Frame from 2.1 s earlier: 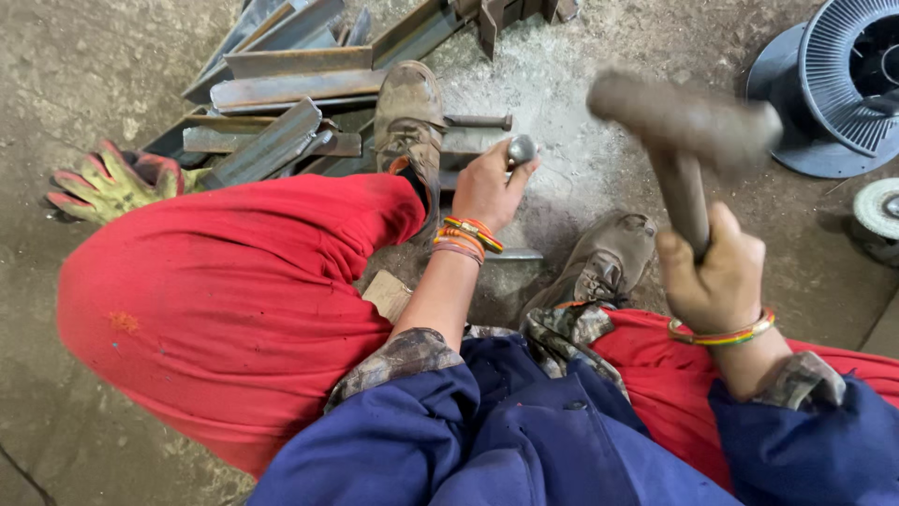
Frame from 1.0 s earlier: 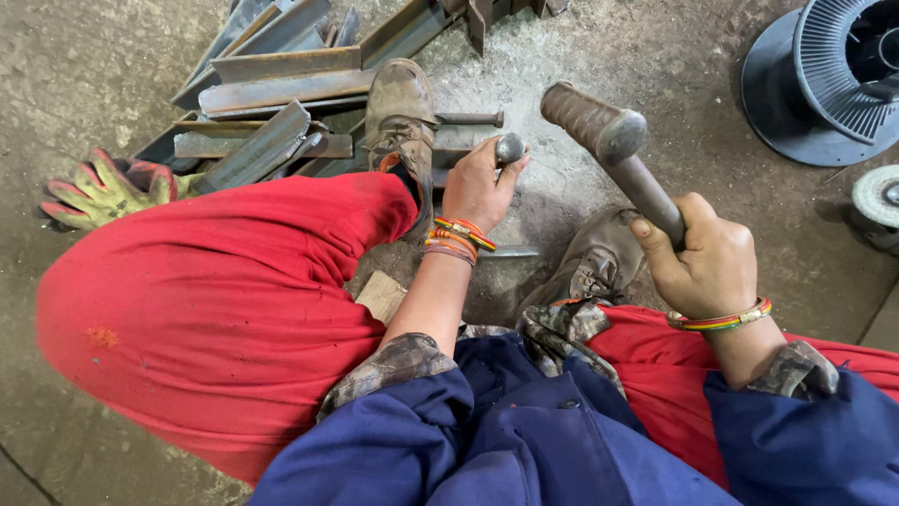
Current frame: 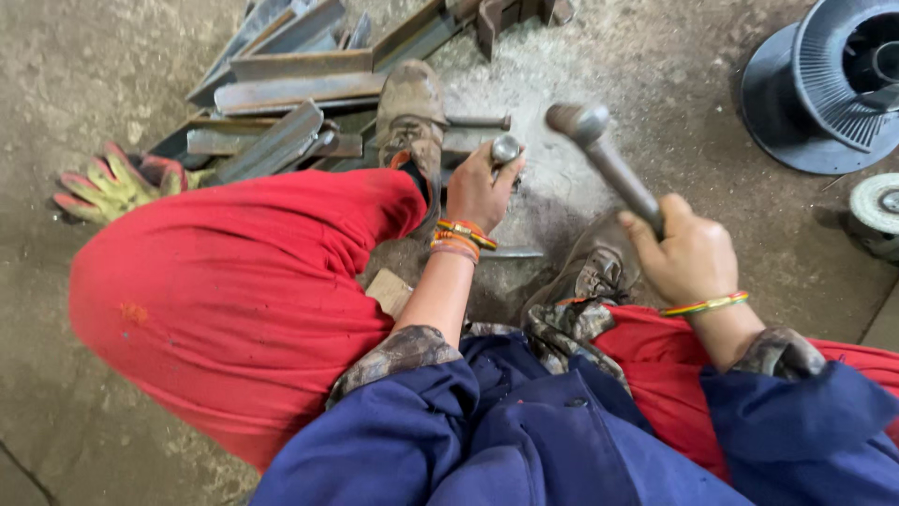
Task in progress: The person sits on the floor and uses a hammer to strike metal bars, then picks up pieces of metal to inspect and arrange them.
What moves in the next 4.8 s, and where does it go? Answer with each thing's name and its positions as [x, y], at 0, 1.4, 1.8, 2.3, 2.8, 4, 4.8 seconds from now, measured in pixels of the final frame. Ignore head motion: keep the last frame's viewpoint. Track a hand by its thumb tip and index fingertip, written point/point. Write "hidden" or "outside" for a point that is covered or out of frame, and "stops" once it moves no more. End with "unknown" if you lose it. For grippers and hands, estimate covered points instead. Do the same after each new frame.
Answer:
metal hammer with steel handle: [615, 169] [615, 171] [605, 172] [556, 140] [496, 17] [484, 81] [454, 18]
steel chisel with flared head: [504, 156] [472, 145] [452, 166] [461, 157] [461, 137] [455, 146] [469, 159]
left hand: [520, 158]/[515, 146] [475, 128]/[462, 129] [441, 140]/[430, 148] [478, 143]/[467, 147] [477, 131]/[466, 133] [465, 141]/[456, 140] [471, 146]/[461, 142]
right hand: [624, 214]/[658, 226] [625, 215]/[665, 228] [619, 214]/[656, 225] [574, 192]/[605, 186] [517, 72]/[577, 42] [510, 102]/[562, 76] [449, 60]/[467, 21]

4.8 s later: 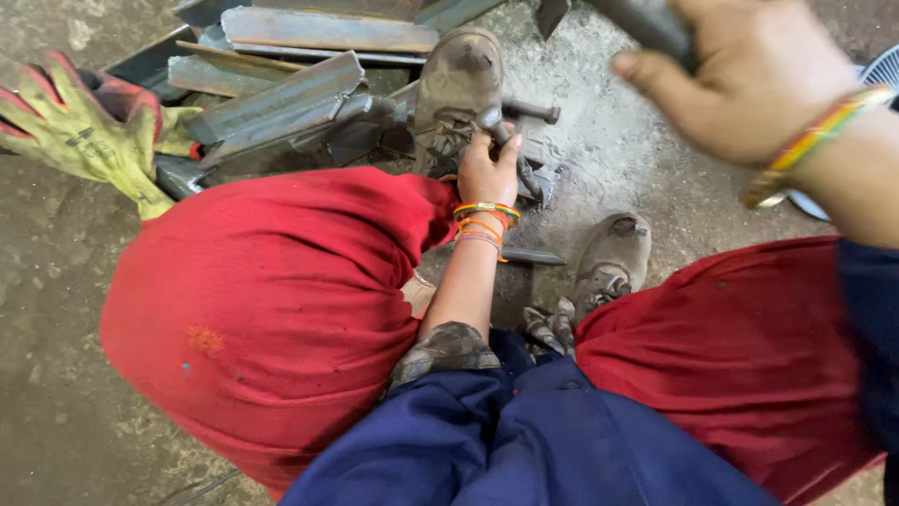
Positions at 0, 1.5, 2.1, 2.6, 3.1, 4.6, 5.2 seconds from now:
metal hammer with steel handle: [643, 20] [677, 5] [726, 21] [616, 30] [613, 32] [608, 42] [566, 114]
left hand: [519, 137]/[507, 129] [530, 156]/[511, 152] [519, 141]/[507, 134] stops
right hand: [626, 70]/[645, 25] [621, 29]/[679, 49] [659, 40]/[688, 47] [589, 67]/[623, 29] [602, 77]/[643, 40] [607, 90]/[633, 55] [616, 144]/[647, 124]

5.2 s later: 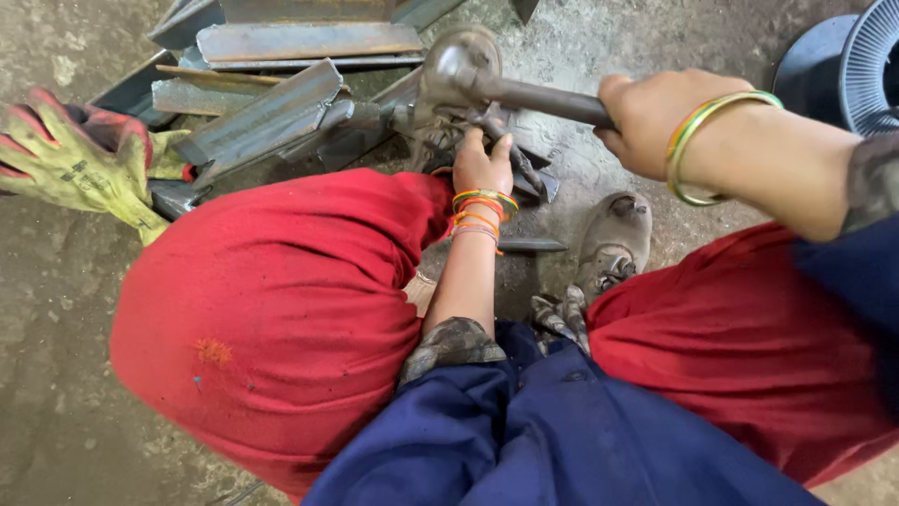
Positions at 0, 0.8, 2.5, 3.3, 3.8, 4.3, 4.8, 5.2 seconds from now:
metal hammer with steel handle: [545, 100] hidden [848, 162] [709, 244] [697, 258] [712, 251] [723, 260] [718, 259]
steel chisel with flared head: [508, 146] [538, 121] hidden [633, 130] [618, 115] [587, 88] [590, 85] [626, 102]
left hand: [510, 136]/[496, 124] [553, 127]/[538, 115] [678, 123]/[654, 123] [640, 137]/[630, 131] [631, 123]/[618, 119] [603, 98]/[593, 95] [605, 91]/[599, 91] [633, 115]/[621, 109]
right hand: [598, 126]/[629, 101] [693, 11]/[689, 14] [800, 187]/[775, 204] [689, 239]/[687, 253] [682, 252]/[682, 263] [695, 254]/[692, 270] [709, 266]/[707, 272] [704, 265]/[699, 272]

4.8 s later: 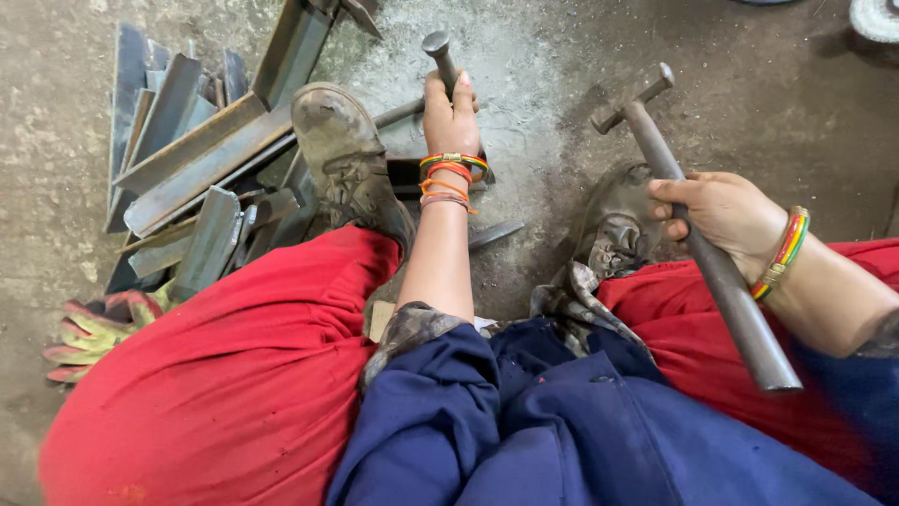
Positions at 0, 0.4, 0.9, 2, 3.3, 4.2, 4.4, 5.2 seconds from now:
metal hammer with steel handle: [666, 169] [661, 171] [597, 135] [686, 93] [620, 106] [586, 112] [686, 69] [549, 148]
steel chisel with flared head: [448, 76] [492, 67] [518, 102] [468, 83] [437, 90] [466, 84] [480, 84] [432, 86]
left hand: [463, 73]/[462, 74] [504, 76]/[494, 74] [524, 116]/[511, 111] [482, 91]/[478, 79] [454, 95]/[445, 82] [484, 98]/[476, 83] [493, 98]/[483, 83] [451, 98]/[439, 79]
right hand: [653, 184]/[657, 190] [647, 186]/[650, 194] [609, 179]/[632, 168] [655, 129]/[664, 128] [607, 152]/[621, 137] [592, 157]/[615, 141] [633, 90]/[662, 73] [568, 188]/[592, 176]

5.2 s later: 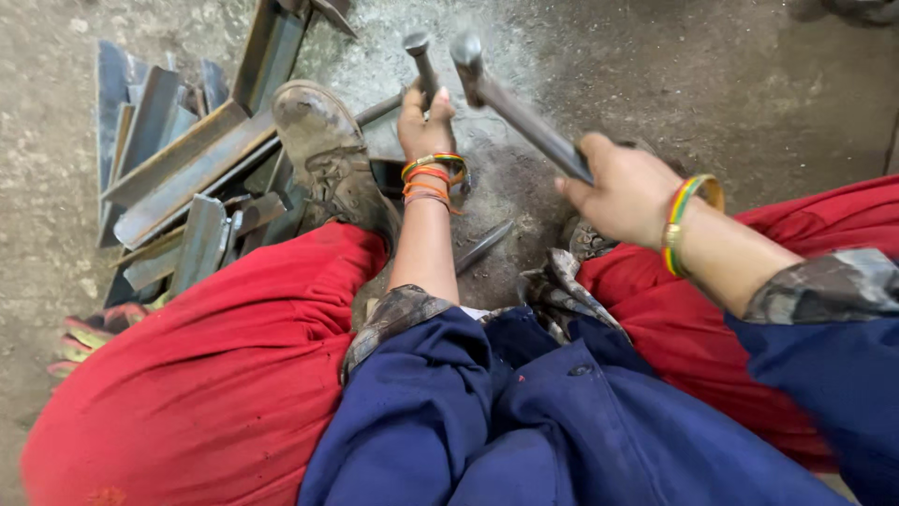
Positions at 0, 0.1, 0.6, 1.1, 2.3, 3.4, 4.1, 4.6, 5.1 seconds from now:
metal hammer with steel handle: [541, 135] [554, 89] [553, 75] [579, 71] [616, 57] outside outside outside [364, 37]
steel chisel with flared head: [426, 77] [425, 75] [455, 74] [456, 78] [380, 157] [402, 135] [395, 121] [388, 115] [395, 108]
left hand: [446, 88]/[433, 70] [444, 90]/[431, 72] [468, 97]/[450, 72] [466, 101]/[453, 79] [380, 142]/[377, 145] [412, 124]/[405, 133] [412, 117]/[394, 119] [408, 113]/[392, 116] [413, 112]/[394, 111]
right hand: [561, 175]/[586, 162] [570, 148]/[602, 138] [560, 130]/[588, 112] [571, 117]/[597, 110] [585, 87]/[609, 82] [384, 43]/[409, 3] [337, 8]/outside [360, 11]/outside [400, 50]/[423, 6]

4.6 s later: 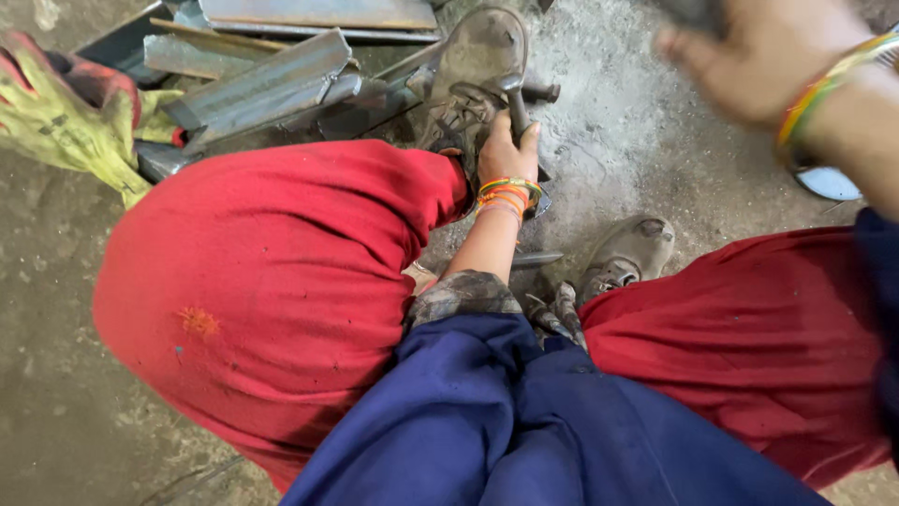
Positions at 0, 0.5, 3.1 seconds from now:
metal hammer with steel handle: [691, 14] [626, 58] hidden
steel chisel with flared head: [517, 112] [523, 110] [540, 108]
left hand: [537, 125]/[517, 115] [537, 127]/[517, 112] [554, 126]/[546, 112]
right hand: [665, 43]/[698, 39] [654, 95]/[692, 81] [741, 75]/[750, 88]

